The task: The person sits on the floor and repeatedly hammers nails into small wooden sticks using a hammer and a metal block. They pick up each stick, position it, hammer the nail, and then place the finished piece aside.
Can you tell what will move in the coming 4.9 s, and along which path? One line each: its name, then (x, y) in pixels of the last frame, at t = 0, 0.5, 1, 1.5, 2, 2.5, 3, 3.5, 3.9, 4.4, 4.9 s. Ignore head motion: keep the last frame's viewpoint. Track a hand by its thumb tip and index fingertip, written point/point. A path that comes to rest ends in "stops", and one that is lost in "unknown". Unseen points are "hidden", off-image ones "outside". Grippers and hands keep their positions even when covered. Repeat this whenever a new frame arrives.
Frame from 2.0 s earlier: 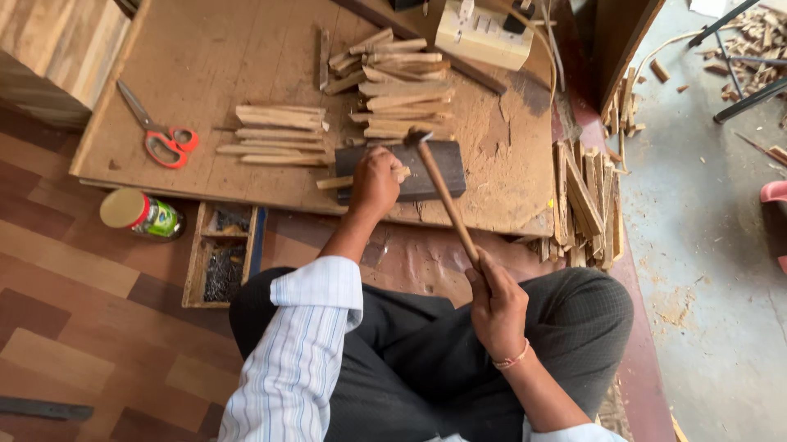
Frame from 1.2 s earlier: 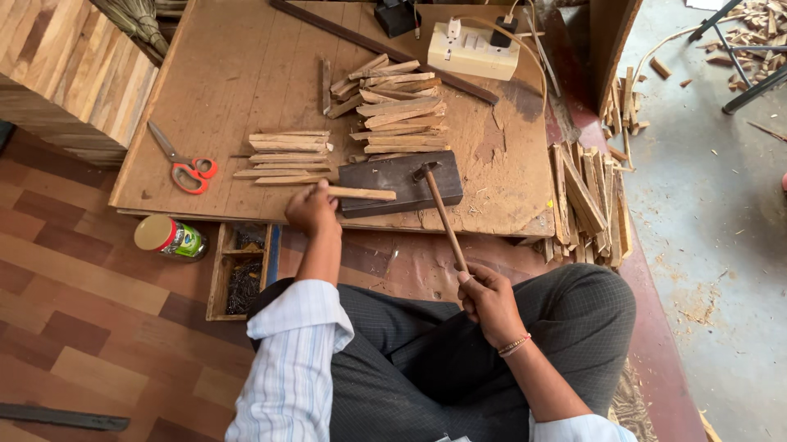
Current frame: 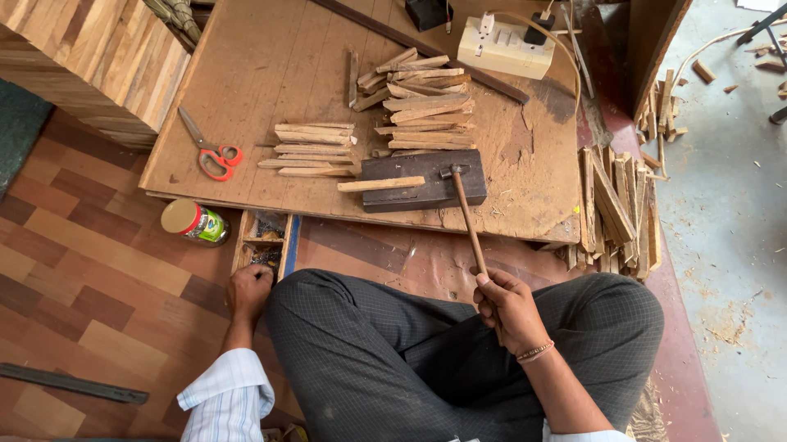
small hammer with wooden handle: (469, 223) (479, 222) (479, 224) (481, 213) (477, 211) (452, 213) (455, 217) (454, 214) (450, 207) (472, 212) (470, 200)
small pale wooden stick: (381, 184) (381, 184) (381, 184) (384, 180) (382, 178) (378, 181) (378, 182) (379, 185) (379, 186) (410, 120) (430, 107)
left hand: (269, 268)/(271, 265) (258, 251)/(256, 243) (384, 185)/(387, 178) (422, 169)/(424, 167) (419, 171)/(421, 168) (417, 176)/(415, 175) (416, 176)/(414, 176) (407, 178)/(409, 175) (409, 181)/(409, 177) (444, 112)/(453, 113) (348, 118)/(354, 104)
right hand: (481, 275)/(470, 274) (487, 277)/(477, 272) (485, 277)/(475, 272) (486, 269)/(477, 264) (483, 264)/(472, 259) (475, 273)/(481, 253) (475, 272)/(482, 254) (473, 269)/(479, 252) (473, 270)/(479, 253) (482, 268)/(476, 261) (479, 252)/(472, 247)

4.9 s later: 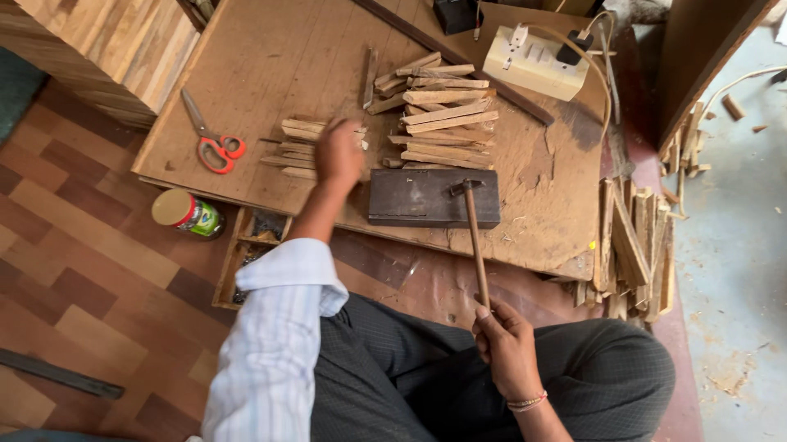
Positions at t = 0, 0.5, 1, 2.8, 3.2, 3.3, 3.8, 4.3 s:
small hammer with wooden handle: (477, 247) (465, 257) (461, 259) (478, 282) (478, 286) (479, 286) (477, 280) (478, 265)
small pale wooden stick: hidden (306, 160) (328, 165) (393, 234) (393, 234) (393, 234) (388, 225) (392, 211)
left hand: (352, 139)/(359, 123) (310, 168)/(319, 149) (331, 167)/(335, 162) unknown
right hand: (481, 310)/(474, 299) (468, 323)/(462, 311) (462, 324)/(458, 311) (474, 344)/(469, 341) (475, 348)/(469, 341) (476, 351)/(470, 341) (475, 344)/(468, 339) (476, 330)/(467, 319)

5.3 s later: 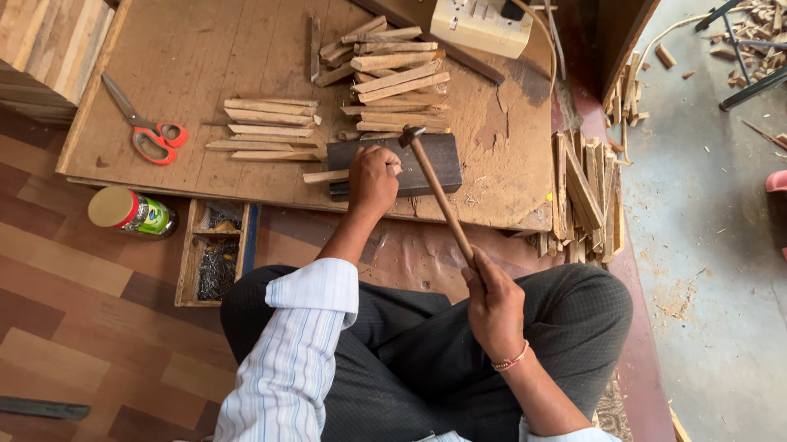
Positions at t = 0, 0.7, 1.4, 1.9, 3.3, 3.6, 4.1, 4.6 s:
small hammer with wooden handle: (443, 199) (431, 209) (436, 202) (461, 219) (451, 222) stops
small pale wooden stick: (352, 173) (348, 176) (348, 178) (368, 186) (361, 186) stops
left hand: (391, 165)/(393, 165) (378, 165)/(385, 167) (382, 167)/(383, 171) (394, 175)/(395, 160) (243, 259)/(235, 258) (244, 259)/(240, 259) (214, 246)/(214, 250) (374, 193)/(377, 190)
right hand: (466, 268)/(472, 248) (460, 264)/(466, 244) (462, 266)/(466, 247) (473, 279)/(467, 271) (463, 280)/(451, 273) (464, 282)/(452, 275) (466, 280)/(453, 279) (467, 279)/(455, 272)

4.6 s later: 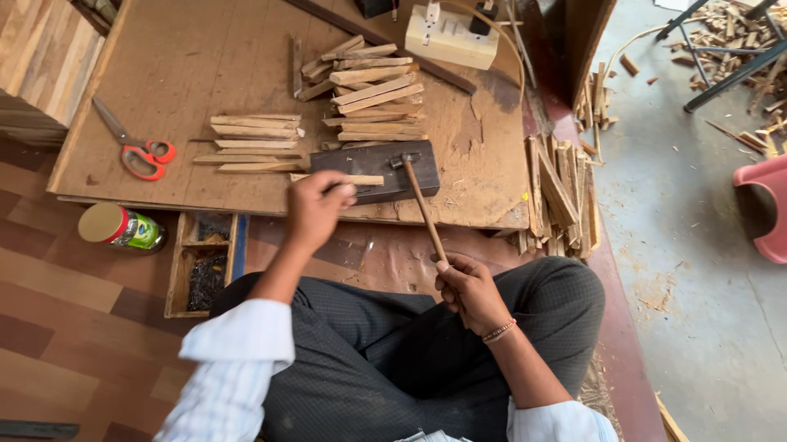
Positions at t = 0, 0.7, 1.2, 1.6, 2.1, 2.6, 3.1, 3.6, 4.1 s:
small hammer with wooden handle: (425, 211) (422, 203) (417, 206) (407, 214) (409, 215) (408, 216) (411, 221) (424, 212) (419, 204)
small pale wooden stick: (337, 179) (338, 173) (336, 175) (332, 176) (334, 182) (335, 186) (336, 186) (382, 97) (379, 89)
left hand: (350, 187)/(352, 183) (372, 168)/(373, 166) (373, 174)/(373, 173) (368, 176)/(368, 174) (371, 174)/(371, 174) (372, 174)/(370, 177) (372, 175)/(369, 174) (403, 105)/(415, 95) (264, 125)/(271, 105)
right hand: (440, 264)/(430, 259) (440, 252)/(426, 253) (433, 269)/(436, 258) (426, 277)/(432, 260) (427, 277)/(432, 261) (426, 278)/(431, 261) (425, 278)/(428, 270) (430, 267)/(424, 260) (425, 256)/(419, 251)

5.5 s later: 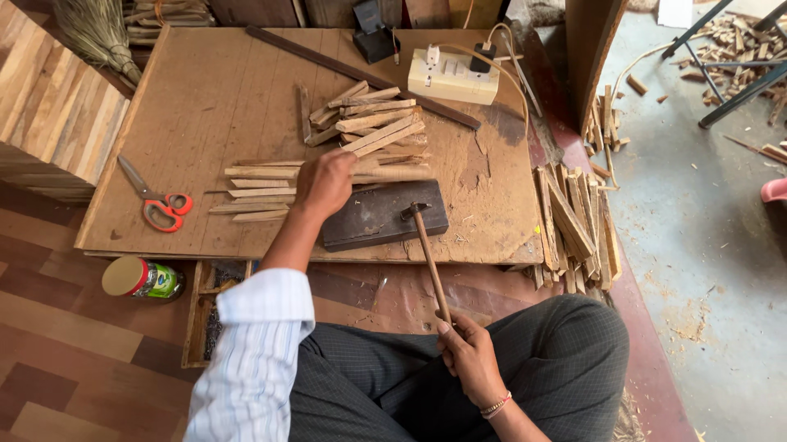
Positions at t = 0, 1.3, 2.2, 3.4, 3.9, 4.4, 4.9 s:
small hammer with wooden handle: (432, 265) (399, 243) (424, 231) (439, 286) (436, 280) (446, 289) (447, 282)
small pale wooden stick: (342, 172) (336, 224) (330, 236) (357, 233) stops
left hand: (342, 166)/(353, 164) (348, 226)/(352, 215) (341, 231)/(345, 224) unknown
right hand: (440, 323)/(435, 311) (409, 298)/(417, 276) (426, 296)/(431, 276) (439, 346)/(433, 340) (435, 341)/(431, 333) (447, 346)/(439, 336) (450, 342)/(442, 332)

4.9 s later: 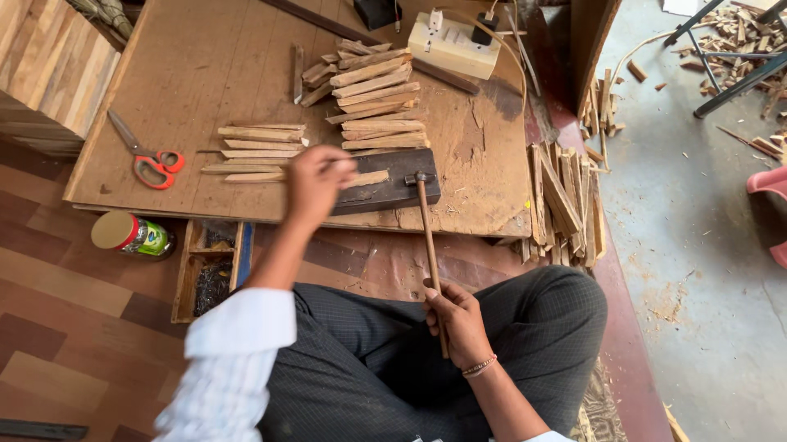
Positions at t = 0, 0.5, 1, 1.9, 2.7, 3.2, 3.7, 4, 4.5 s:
small hammer with wooden handle: (429, 236) (429, 223) (424, 225) (408, 206) (407, 204) (402, 209) (421, 216) (428, 219) (431, 222)
small pale wooden stick: (346, 182) (346, 172) (340, 172) (331, 173) (326, 175) (327, 175) (328, 174) (326, 183) (335, 183)
left hand: (343, 165)/(345, 162) (382, 162)/(382, 160) (377, 163)/(377, 160) (372, 168)/(371, 168) (370, 176)/(366, 173) (371, 178)/(365, 172) (341, 140)/(340, 124) (292, 170)/(288, 176) (223, 237)/(218, 236)
right hand: (429, 291)/(423, 284) (428, 277)/(420, 272) (425, 277)/(415, 273) (433, 258)/(439, 240) (431, 259)/(438, 242) (432, 259)/(437, 241) (437, 275)/(431, 266) stops

